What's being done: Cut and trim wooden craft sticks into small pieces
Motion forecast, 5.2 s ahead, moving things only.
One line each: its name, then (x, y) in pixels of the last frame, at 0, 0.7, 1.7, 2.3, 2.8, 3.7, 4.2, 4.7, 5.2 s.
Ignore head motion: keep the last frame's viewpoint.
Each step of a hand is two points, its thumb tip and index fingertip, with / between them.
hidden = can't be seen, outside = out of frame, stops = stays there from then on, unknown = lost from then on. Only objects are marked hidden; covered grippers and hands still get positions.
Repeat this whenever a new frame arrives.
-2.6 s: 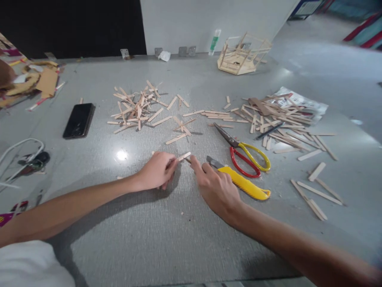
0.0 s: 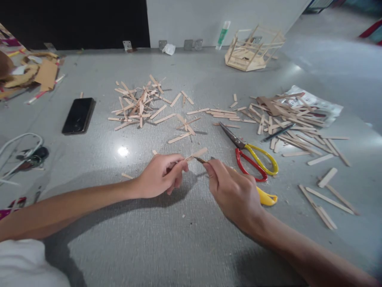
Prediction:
wooden craft stick: (195, 155) (186, 158) (186, 158) (188, 160) (185, 159) (186, 158) (188, 160) (189, 161) (206, 163)
slim metal craft knife: (204, 163) (192, 163) (191, 162) (192, 166) (187, 164) (186, 164) (186, 164) (186, 166) (231, 172)
left hand: (189, 163)/(185, 177) (184, 163)/(175, 178) (182, 163)/(176, 177) (184, 164)/(181, 177) (183, 163)/(180, 177) (184, 163)/(179, 176) (187, 165)/(179, 177) (187, 166)/(179, 177) (196, 168)/(194, 184)
right hand: (206, 166)/(209, 173) (205, 171)/(198, 167) (202, 166)/(195, 164) (206, 177)/(191, 160) (203, 178)/(187, 160) (201, 179)/(187, 160) (202, 178)/(189, 164) (205, 181)/(189, 165) (217, 172)/(221, 164)

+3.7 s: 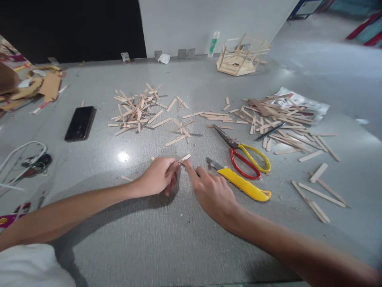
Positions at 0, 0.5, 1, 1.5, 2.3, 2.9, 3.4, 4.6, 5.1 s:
wooden craft stick: (183, 159) (184, 161) (185, 162) (199, 162) (201, 173) (194, 178) (183, 176) stops
slim metal craft knife: (183, 165) (183, 166) (184, 167) (222, 170) (223, 182) (206, 181) hidden hidden hidden
left hand: (181, 164)/(177, 177) (184, 166)/(177, 178) (184, 167)/(177, 178) (190, 168)/(189, 183) (188, 175)/(181, 195) (185, 177)/(178, 194) (181, 175)/(169, 186) (181, 176)/(167, 187) (178, 175)/(166, 186)
right hand: (198, 179)/(184, 162) (199, 178)/(187, 166) (202, 181)/(187, 166) (209, 170)/(213, 163) (226, 182)/(216, 165) (219, 188)/(205, 175) (211, 182)/(191, 176) (203, 181)/(191, 175) (206, 177)/(198, 183)

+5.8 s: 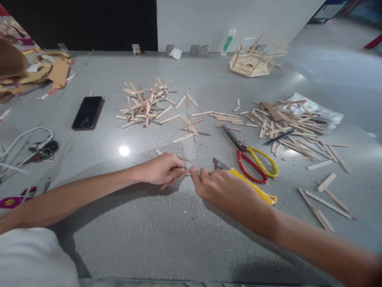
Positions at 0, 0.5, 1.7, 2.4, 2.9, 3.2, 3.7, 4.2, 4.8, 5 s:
wooden craft stick: (187, 173) (189, 173) (190, 170) (191, 174) (191, 169) (190, 164) (192, 174) (190, 171) stops
slim metal craft knife: hidden hidden (199, 174) (200, 176) (200, 174) (202, 174) (207, 175) (194, 172) (198, 172) (198, 172)
left hand: (184, 172)/(173, 182) (184, 173)/(174, 182) (191, 169)/(178, 179) (187, 173)/(174, 182) (189, 171)/(176, 181) (194, 168)/(178, 177) (189, 172)/(179, 181) (190, 173)/(176, 181) (189, 171)/(175, 180) (189, 170)/(176, 180)
right hand: (209, 179)/(203, 184) (208, 175)/(198, 174) (204, 175)/(198, 169) (202, 176)/(198, 175) (204, 173)/(197, 172) (205, 175)/(198, 165) (200, 173)/(197, 178) (207, 175)/(197, 169) (210, 175)/(198, 168) (212, 175)/(199, 168)

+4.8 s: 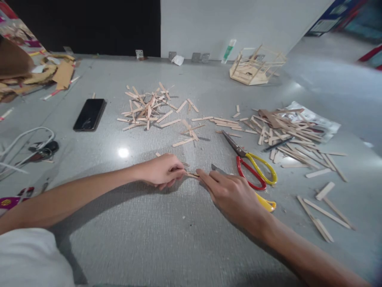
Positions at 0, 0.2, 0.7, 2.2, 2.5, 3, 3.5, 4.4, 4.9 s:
wooden craft stick: (191, 175) (191, 175) (192, 178) (205, 160) (214, 176) (214, 172) (182, 142) (220, 169) (199, 172)
slim metal craft knife: (197, 176) (197, 177) (196, 173) (219, 175) (221, 195) (220, 194) (229, 175) (236, 197) (204, 177)
left hand: (189, 175)/(175, 184) (188, 174)/(176, 184) (184, 178)/(172, 184) (186, 170)/(188, 171) (189, 186)/(189, 181) (192, 184)/(190, 182) (176, 149)/(172, 165) (201, 176)/(198, 194) (192, 172)/(183, 186)
right hand: (209, 180)/(198, 173) (212, 180)/(198, 173) (198, 176)/(205, 184) (214, 175)/(221, 166) (212, 191)/(206, 196) (212, 192)/(203, 191) (234, 177)/(230, 174) (232, 196)/(220, 179) (226, 186)/(209, 184)

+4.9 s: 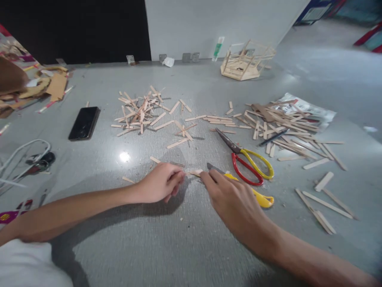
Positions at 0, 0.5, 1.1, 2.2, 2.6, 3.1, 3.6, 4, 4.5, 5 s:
wooden craft stick: (193, 172) (186, 168) (187, 169) (185, 170) (184, 170) (185, 169) (187, 155) (186, 141) (189, 150) (188, 169)
slim metal craft knife: (200, 177) (193, 174) (193, 173) hidden hidden hidden (213, 159) (213, 160) (236, 162) (206, 171)
left hand: (187, 173)/(179, 188) (182, 173)/(178, 185) (184, 173)/(178, 184) (183, 173)/(177, 185) (181, 174)/(177, 184) (181, 174)/(177, 183) (181, 158)/(180, 172) (172, 154)/(176, 173) (175, 161)/(179, 179) (180, 170)/(175, 182)
right hand: (221, 185)/(205, 184) (206, 180)/(194, 170) (206, 179)/(195, 172) (205, 175)/(199, 178) (202, 174)/(199, 183) (208, 177)/(196, 177) (213, 167)/(207, 154) (219, 167)/(214, 167) (240, 176)/(234, 178) (215, 180)/(203, 173)

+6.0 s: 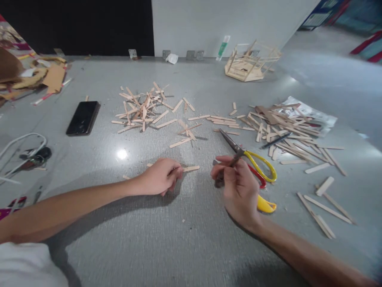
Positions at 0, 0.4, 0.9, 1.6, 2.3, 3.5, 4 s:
wooden craft stick: (190, 169) (190, 169) (190, 169) (190, 174) stops
slim metal craft knife: (231, 165) (215, 159) (216, 160) (198, 177) (193, 180) (193, 179) (197, 179)
right hand: (227, 165)/(217, 159) (210, 166)/(205, 153) (211, 168)/(206, 153) (207, 182)/(199, 175) (205, 182)/(197, 178) (203, 182)/(199, 182) (202, 178)/(199, 177)

